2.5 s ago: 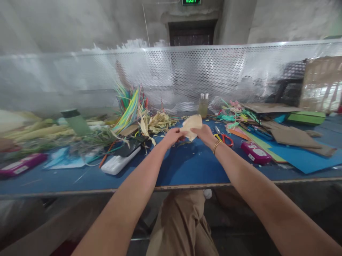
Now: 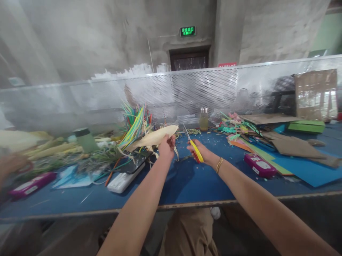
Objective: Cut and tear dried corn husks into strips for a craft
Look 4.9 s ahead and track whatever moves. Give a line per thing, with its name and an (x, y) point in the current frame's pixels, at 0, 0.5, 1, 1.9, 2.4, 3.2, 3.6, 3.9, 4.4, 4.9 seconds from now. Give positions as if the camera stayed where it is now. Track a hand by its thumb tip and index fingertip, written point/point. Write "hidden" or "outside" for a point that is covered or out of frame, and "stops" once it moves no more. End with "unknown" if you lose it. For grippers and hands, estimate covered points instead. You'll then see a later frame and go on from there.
pale dried corn husk: (157, 137) (164, 136) (168, 137) (167, 136) (167, 135) (168, 135) (168, 134) (174, 134) (181, 134) (216, 127)
scissors with yellow and red handles: (193, 147) (193, 149) (194, 148) (196, 147) (196, 147) (197, 146) (203, 139) (219, 144) (230, 151) (230, 151)
left hand: (168, 135)/(169, 135) (175, 134)/(174, 136) (178, 135)/(176, 137) (179, 135)/(177, 137) (178, 134)/(176, 136) (181, 136)/(179, 138) (181, 136)/(178, 137) (184, 139)/(182, 138) (187, 143)/(186, 141) (189, 146)/(187, 146)

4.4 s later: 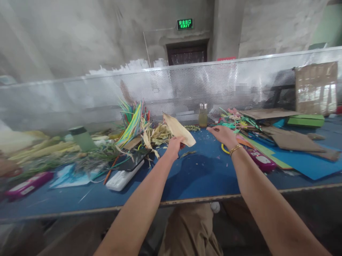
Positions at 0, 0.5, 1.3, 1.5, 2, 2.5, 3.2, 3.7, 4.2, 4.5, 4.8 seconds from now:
pale dried corn husk: (179, 130) (215, 122) (207, 126) (197, 130) (188, 135) (183, 142) (186, 152) (192, 154) (193, 151) (193, 143) (192, 141)
left hand: (186, 139)/(185, 138) (188, 142)/(186, 142) (175, 132)/(173, 130) (189, 130)/(189, 136) (187, 140)/(185, 147) (181, 136)/(179, 140) (180, 136)/(180, 135) (185, 140)/(183, 137) (176, 135)/(177, 141) (182, 134)/(183, 140) (192, 146)/(187, 147)
right hand: (209, 130)/(211, 134) (216, 127)/(215, 130) (211, 130)/(211, 133) (201, 135)/(202, 138) (194, 138)/(194, 141) (188, 148)/(190, 151) (188, 153)/(190, 154) (189, 142)/(194, 149) (184, 148)/(189, 152) (194, 140)/(196, 143) (193, 140)/(194, 140)

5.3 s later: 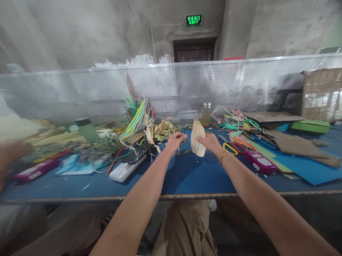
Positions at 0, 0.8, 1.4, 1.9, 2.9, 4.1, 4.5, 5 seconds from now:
left hand: (187, 136)/(186, 138) (194, 143)/(189, 144) (194, 142)/(192, 142) (192, 139)/(191, 141) (182, 129)/(180, 130) (193, 140)/(188, 142) stops
right hand: (197, 139)/(199, 139) (194, 142)/(194, 142) (195, 141)/(194, 142) (194, 140)/(195, 142) (196, 140)/(196, 136) (192, 141)/(192, 140) (193, 141)/(192, 142) (192, 142)/(192, 143)

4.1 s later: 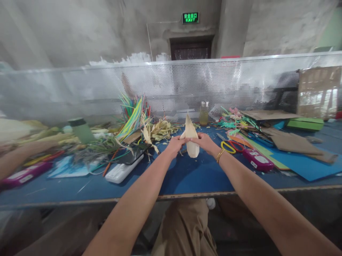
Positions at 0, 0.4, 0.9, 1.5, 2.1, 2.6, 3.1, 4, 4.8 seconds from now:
left hand: (191, 139)/(186, 141) (191, 140)/(185, 142) (191, 140)/(186, 143) (188, 137)/(187, 140) (173, 127)/(173, 130) (186, 137)/(183, 137) (190, 139)/(186, 140) stops
right hand: (190, 140)/(190, 139) (191, 140)/(190, 142) (190, 141)/(190, 142) (188, 142)/(189, 144) (196, 140)/(197, 143) (190, 142)/(191, 138) (190, 139)/(191, 141) stops

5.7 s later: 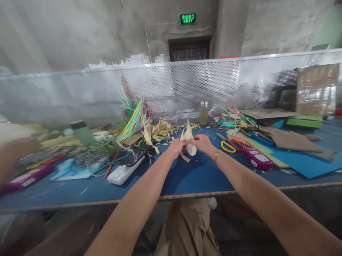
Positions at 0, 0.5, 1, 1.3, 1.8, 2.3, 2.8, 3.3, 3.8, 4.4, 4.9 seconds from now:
pale dried corn husk: (190, 139) (204, 135) (193, 137) (187, 140) (187, 139) (191, 140) (203, 137) (205, 140) (197, 146) (200, 136) (197, 138)
left hand: (192, 142)/(188, 143) (177, 131)/(175, 134) (185, 136)/(185, 132) (189, 137)/(188, 137) (190, 138)/(191, 137) (194, 144)/(195, 144) (190, 140)/(193, 141) (184, 131)/(189, 140) (189, 129)/(200, 136) (203, 149)/(200, 147) (181, 137)/(182, 135)
right hand: (191, 142)/(193, 144) (205, 133)/(206, 132) (191, 133)/(192, 138) (187, 137)/(192, 141) (190, 137)/(195, 141) (193, 134)/(194, 137) (197, 127)/(200, 133) (198, 126)/(203, 131) (189, 136)/(192, 137) (196, 124)/(195, 130) (191, 143)/(193, 142)

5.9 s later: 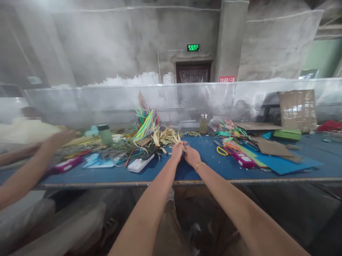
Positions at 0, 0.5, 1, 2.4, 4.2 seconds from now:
pale dried corn husk: (178, 142) (179, 148) (191, 137) (184, 146) (180, 146)
left hand: (183, 141)/(185, 144) (167, 139)/(168, 142) (187, 144)/(186, 142) (187, 147)/(187, 145) (185, 146)/(181, 147)
right hand: (185, 153)/(184, 150) (188, 152)/(186, 151) (192, 147)/(190, 148) (193, 148)/(193, 151) (187, 153)/(187, 152)

